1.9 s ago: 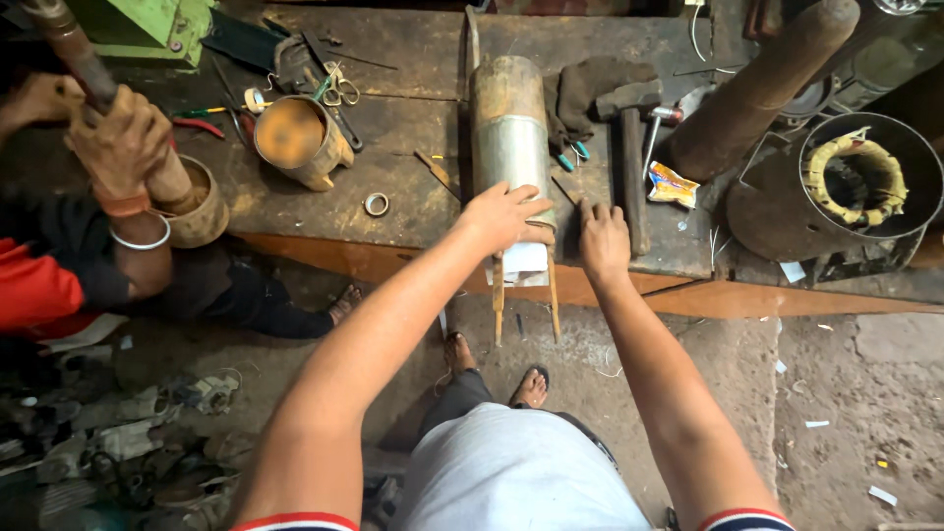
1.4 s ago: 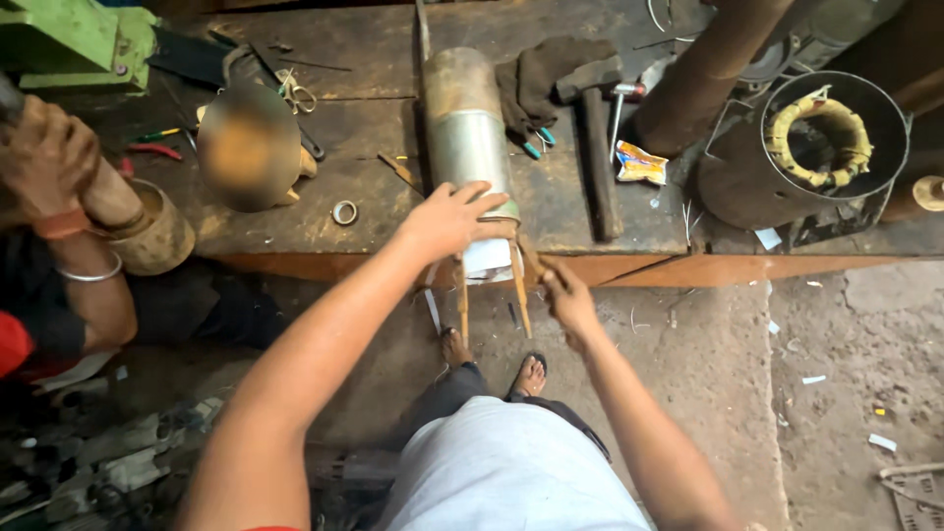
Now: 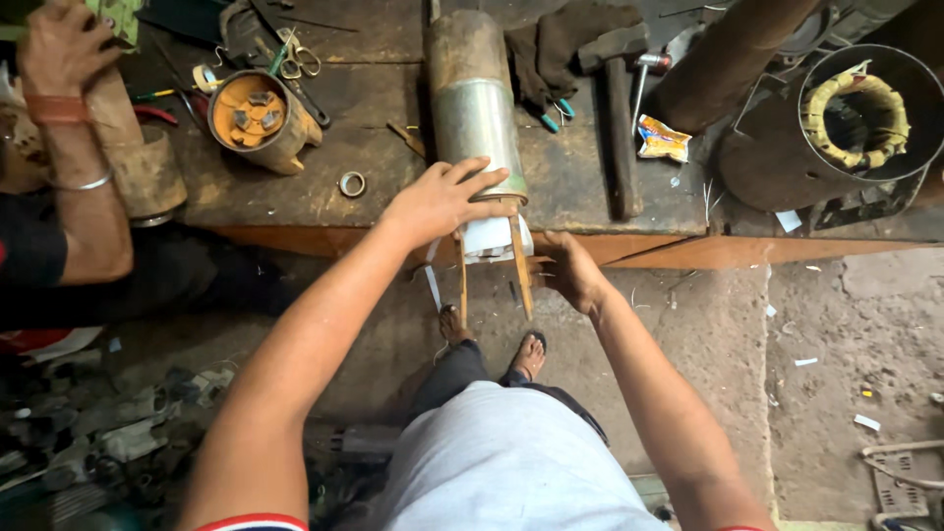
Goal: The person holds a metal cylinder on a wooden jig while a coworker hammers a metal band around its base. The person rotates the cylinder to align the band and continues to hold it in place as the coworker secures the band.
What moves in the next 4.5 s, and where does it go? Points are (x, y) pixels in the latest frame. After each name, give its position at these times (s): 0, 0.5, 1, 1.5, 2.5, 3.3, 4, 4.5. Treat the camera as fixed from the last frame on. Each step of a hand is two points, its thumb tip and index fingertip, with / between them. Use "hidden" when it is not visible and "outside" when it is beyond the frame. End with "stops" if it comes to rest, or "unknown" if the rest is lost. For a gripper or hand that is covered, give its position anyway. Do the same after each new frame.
red-headed mallet with steel handle: (642, 86) (642, 86) (642, 86) (642, 86) (642, 86) (642, 86) (636, 103) (648, 115)
thin wooden stick: hidden (532, 277) (536, 276) (548, 260) (560, 206) (546, 146) stops
left hand: (461, 226)/(515, 208) (463, 225)/(515, 206) (463, 222)/(513, 205) (478, 208)/(516, 206) (497, 218)/(528, 217) (519, 214)/(537, 215) (512, 213)/(539, 214) (462, 231)/(507, 206)
right hand: (551, 234)/(527, 242) (536, 219)/(504, 232) (533, 228)/(512, 230) (552, 243)/(543, 234) (561, 211)/(564, 193) (573, 222)/(580, 203) (616, 157)/(641, 141) (633, 171)/(653, 170)

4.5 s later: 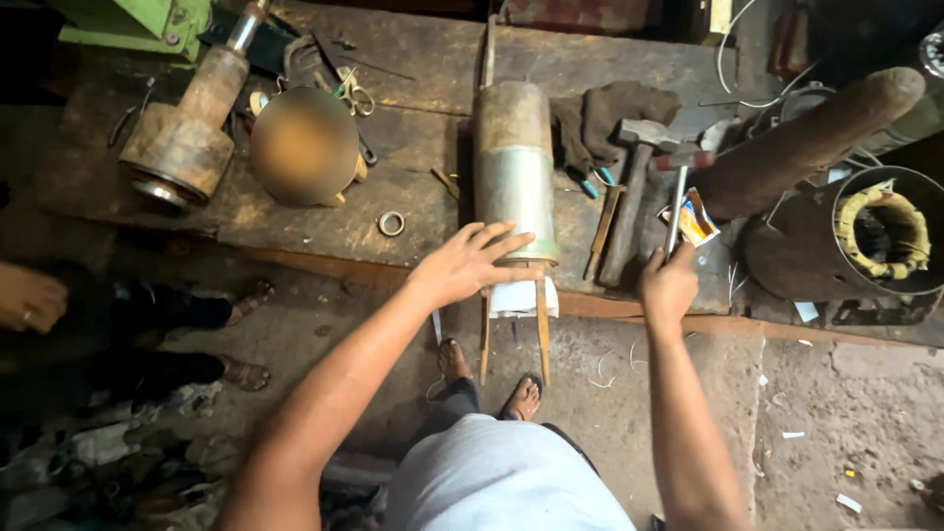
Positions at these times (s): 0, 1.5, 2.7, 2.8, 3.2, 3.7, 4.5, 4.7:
metal cylinder (motor housing): (515, 178) (501, 169) (460, 168) (461, 166) (466, 172) (468, 166) stops
red-headed mallet with steel handle: (679, 201) (552, 198) (663, 306) (577, 310) (558, 314) (678, 320) (636, 306) (533, 329)
left hand: (493, 286)/(543, 272) (542, 306)/(519, 250) (462, 279)/(433, 260) (471, 282)/(434, 260) (479, 284)/(442, 258) stops
right hand: (658, 249)/(676, 251) (523, 268)/(531, 240) (623, 336)/(621, 309) (571, 352)/(577, 318) (565, 347)/(564, 315) (650, 345)/(658, 324) (626, 336)/(634, 314) (540, 345)/(536, 325)

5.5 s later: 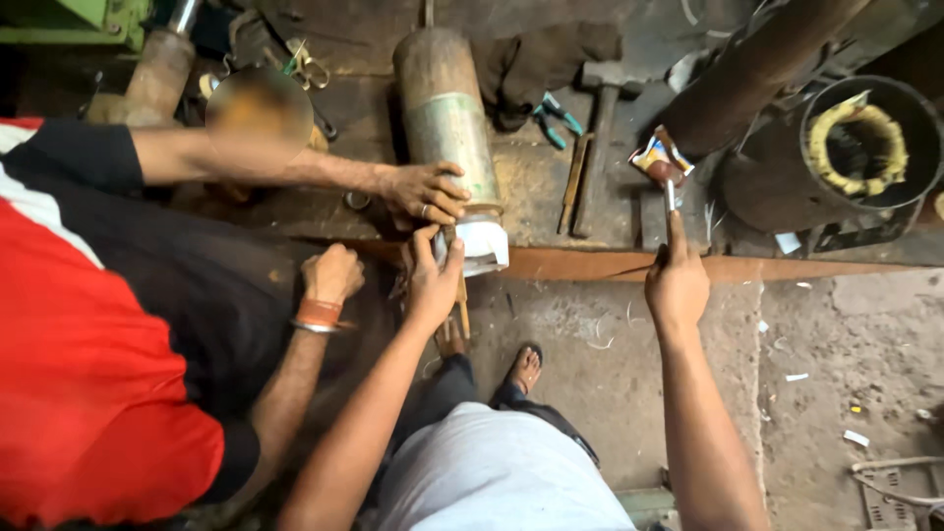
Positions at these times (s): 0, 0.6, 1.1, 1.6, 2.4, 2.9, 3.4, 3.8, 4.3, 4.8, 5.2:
metal cylinder (motor housing): (447, 131) (442, 134) (445, 130) (447, 131) (456, 140) (454, 136) (459, 129) (454, 125) (471, 111) (477, 114) (480, 117)
red-headed mallet with steel handle: (671, 201) (653, 209) stops
thin wooden stick: (572, 184) (557, 164) (537, 194) (511, 244) (518, 295) (519, 304) hidden hidden hidden hidden hidden
left hand: (460, 243)/(437, 228) (462, 247)/(439, 228) (462, 243)/(441, 225) (463, 244)/(441, 225) (465, 245)/(446, 224) (476, 239)/(457, 219) (490, 248)/(492, 220) (492, 230)/(495, 216) (470, 224)/(468, 207) (470, 236)/(461, 220) (462, 242)/(454, 224)
right hand: (661, 254)/(675, 213) (572, 178)/(577, 175) (565, 221)/(570, 213) (532, 281)/(529, 247) (523, 263)/(511, 256) (523, 237)/(523, 240) (509, 231)/(516, 233) (514, 219)/(512, 221) (519, 205)/(515, 210) (517, 203)/(509, 222) (518, 205)/(511, 223)

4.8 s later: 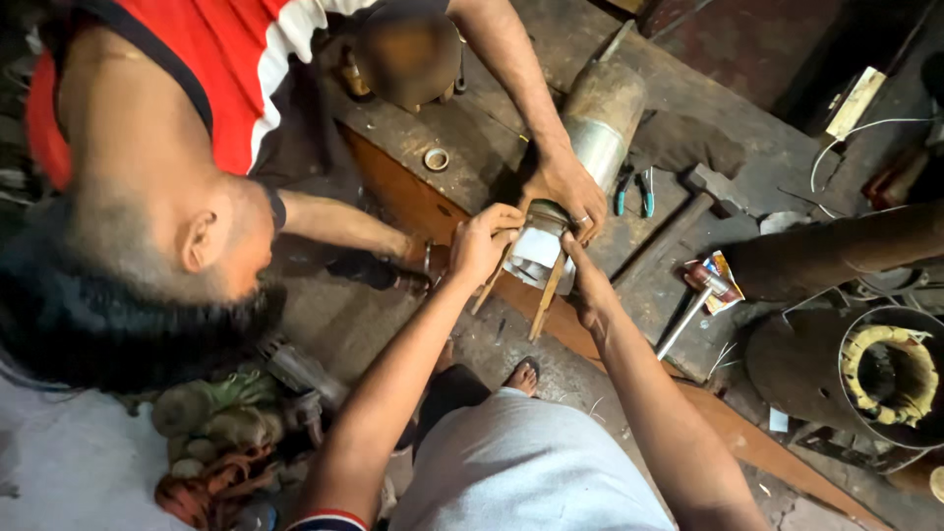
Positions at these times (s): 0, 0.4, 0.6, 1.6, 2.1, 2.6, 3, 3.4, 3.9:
right hand: (570, 238)/(550, 251) (570, 240)/(551, 252) (570, 240)/(549, 253) (571, 233)/(566, 235) (573, 233)/(561, 236) stops

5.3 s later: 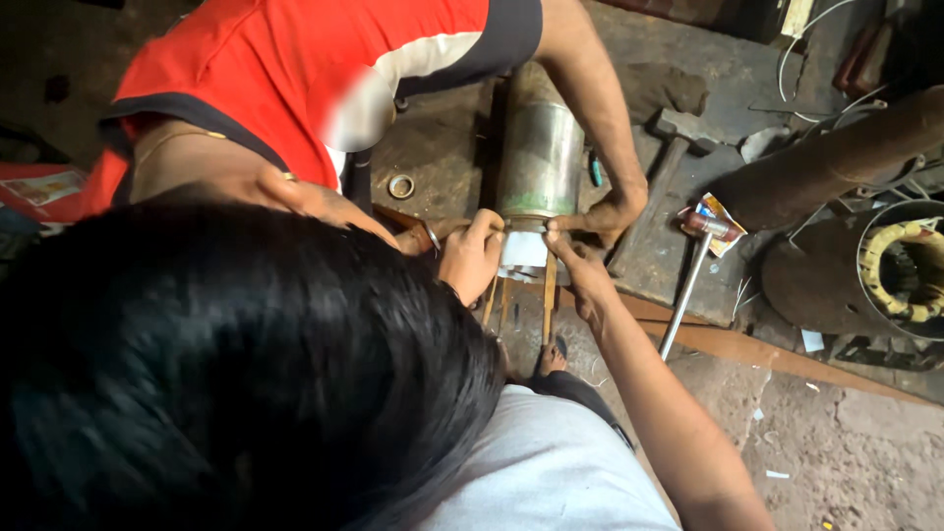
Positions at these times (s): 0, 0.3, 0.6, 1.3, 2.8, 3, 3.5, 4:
roll of black tape: (401, 186) (401, 186) (397, 188) (584, 291) (590, 306) (590, 304) (578, 306) (571, 286)
left hand: (498, 232)/(499, 222) (441, 187)/(438, 180) (403, 188)/(400, 181) (548, 295)/(548, 274) (485, 266)/(469, 269) stops
right hand: (552, 235)/(559, 242) (555, 240)/(555, 245) (561, 242)/(559, 250) (565, 313)/(573, 298) (578, 309)/(592, 302) (584, 306)/(593, 290) (579, 300)/(574, 295) (572, 302)/(582, 281)

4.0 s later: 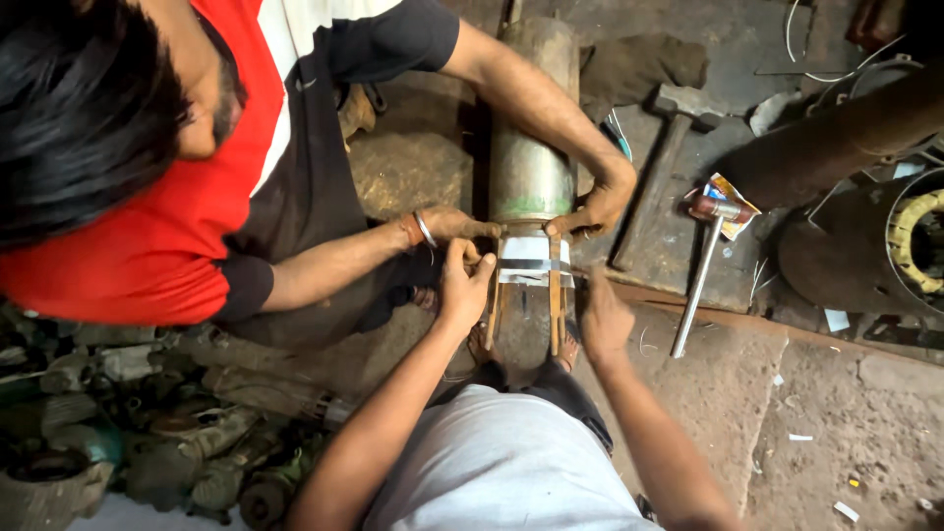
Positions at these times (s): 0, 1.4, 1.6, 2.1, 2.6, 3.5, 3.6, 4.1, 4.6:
roll of black tape: (583, 274) (482, 281) (486, 271) hidden hidden hidden hidden (639, 116) (639, 116)
left hand: (492, 256)/(476, 259) (481, 255)/(487, 257) (465, 248)/(479, 256) (484, 245)/(499, 249) (554, 313)/(511, 278) (587, 323)/(532, 265) (592, 320)/(536, 260) (500, 263)/(498, 245) (465, 264)/(457, 244)
right hand: (584, 288)/(593, 267) (481, 287)/(451, 287) (462, 303)/(440, 307) (492, 288)/(495, 239) (518, 281)/(538, 258) (746, 154)/(753, 130) (733, 138)/(740, 112) (612, 252)/(585, 263) (791, 166)/(906, 161)

